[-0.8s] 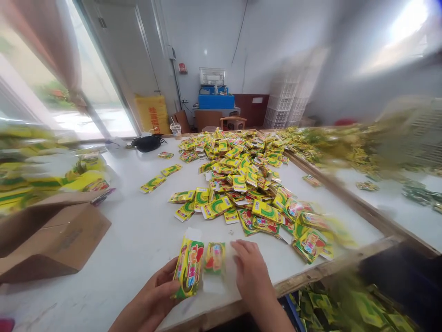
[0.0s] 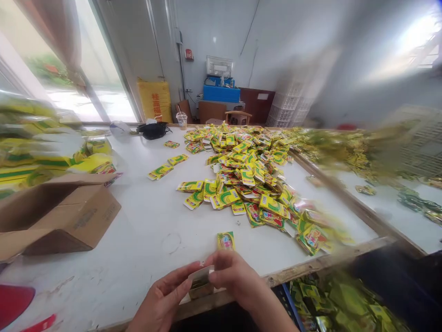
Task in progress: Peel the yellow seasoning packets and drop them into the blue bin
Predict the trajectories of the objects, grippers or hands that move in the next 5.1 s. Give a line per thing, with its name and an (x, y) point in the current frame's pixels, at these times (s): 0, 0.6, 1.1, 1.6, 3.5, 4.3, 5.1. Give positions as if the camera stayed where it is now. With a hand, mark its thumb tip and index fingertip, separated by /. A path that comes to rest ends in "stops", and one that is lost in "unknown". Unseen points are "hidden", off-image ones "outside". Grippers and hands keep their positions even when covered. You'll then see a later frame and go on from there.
yellow seasoning packet: (226, 243) (226, 243) (226, 243) (226, 243) (239, 261) (239, 269) (237, 267)
left hand: (192, 276)/(201, 263) (193, 264)/(194, 254) (197, 265)/(199, 259) (194, 281)/(201, 270) (244, 261)/(241, 251) (236, 263)/(233, 256) (233, 256)/(239, 250)
right hand: (210, 279)/(207, 269) (205, 256)/(199, 254) (208, 261)/(205, 257) (209, 273)/(202, 270) (253, 255)/(249, 253) (250, 260)/(246, 253) (245, 253)/(244, 248)

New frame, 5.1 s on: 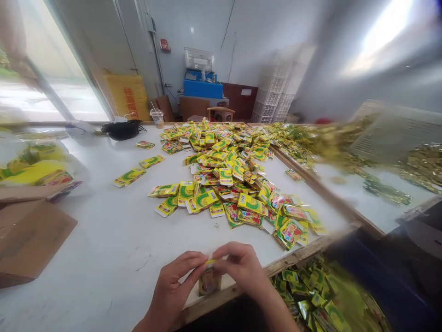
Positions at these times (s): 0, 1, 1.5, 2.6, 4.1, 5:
yellow seasoning packet: (202, 200) (199, 208) (199, 276) (197, 281) hidden hidden
yellow seasoning packet: (287, 232) (287, 232) (287, 232) (287, 232) (285, 225) (205, 281)
left hand: (203, 269)/(210, 261) (196, 215)/(203, 210) (194, 270)/(199, 264) (191, 268)/(195, 255) unknown
right hand: (214, 265)/(214, 260) (303, 268)/(299, 259) (201, 269)/(202, 264) (198, 258)/(197, 259) (285, 231)/(289, 223) (214, 270)/(214, 271)

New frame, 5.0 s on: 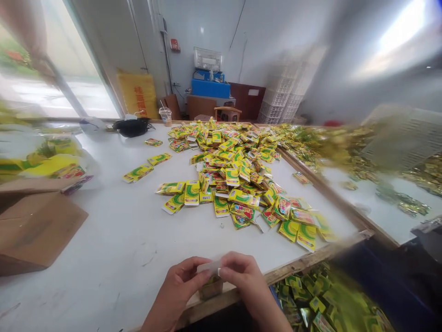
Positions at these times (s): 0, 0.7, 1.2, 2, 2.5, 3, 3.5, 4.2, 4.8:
yellow seasoning packet: (241, 219) (241, 219) (241, 219) (236, 236) (209, 275) (205, 278) (203, 280) (200, 286) hidden
yellow seasoning packet: (243, 197) (243, 197) (243, 197) (243, 197) (243, 197) (243, 197) (243, 197) (243, 197) (252, 195)
left hand: (213, 270)/(214, 267) (206, 267)/(209, 255) (207, 283)/(217, 270) (232, 243)/(234, 235) (200, 262)/(206, 258) (201, 264)/(205, 259) (200, 258)/(202, 249) (194, 280)/(200, 271) (250, 205)/(256, 198)
right hand: (220, 270)/(219, 271) (217, 258)/(217, 256) (222, 270)/(216, 268) (241, 249)/(244, 239) (223, 258)/(217, 258) (214, 261)/(210, 255) (210, 255)/(209, 251) (204, 276)/(202, 268) (347, 288)/(342, 278)

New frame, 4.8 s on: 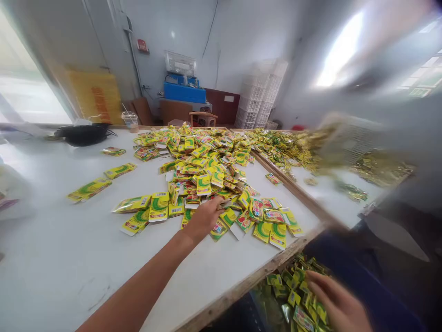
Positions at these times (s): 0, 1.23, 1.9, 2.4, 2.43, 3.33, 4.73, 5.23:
yellow seasoning packet: (224, 204) (181, 302) (246, 279) hidden hidden hidden hidden hidden
yellow seasoning packet: (189, 217) (189, 217) (189, 217) (181, 264) (183, 274) (174, 313) (300, 280) hidden
yellow seasoning packet: hidden (215, 207) (215, 207) (215, 207) (215, 207) (215, 207) (215, 207) (203, 286)
left hand: (222, 214)/(228, 206) (175, 288)/(180, 275) (194, 272)/(201, 245) (169, 270)/(180, 265) (165, 283)/(177, 276) (175, 303)/(177, 299) (212, 242)/(216, 226) (182, 272)/(208, 257)
right hand: (312, 285)/(308, 274) (187, 278)/(187, 275) (261, 277)/(260, 271) (247, 289)/(242, 270) (227, 290)/(221, 266) (183, 299)/(181, 294) (308, 272)/(305, 265) (214, 277)/(214, 250)

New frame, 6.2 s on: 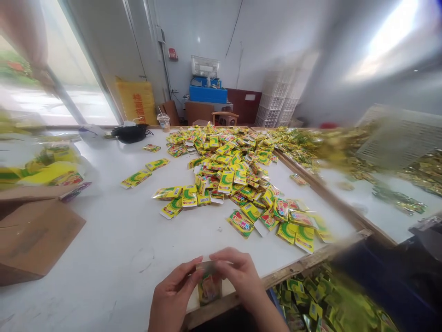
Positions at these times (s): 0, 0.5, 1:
left hand: (203, 271)/(202, 259) (213, 268)/(215, 262) (204, 281)/(213, 262)
right hand: (217, 260)/(211, 259) (220, 261)/(220, 257) (222, 271)/(221, 264)

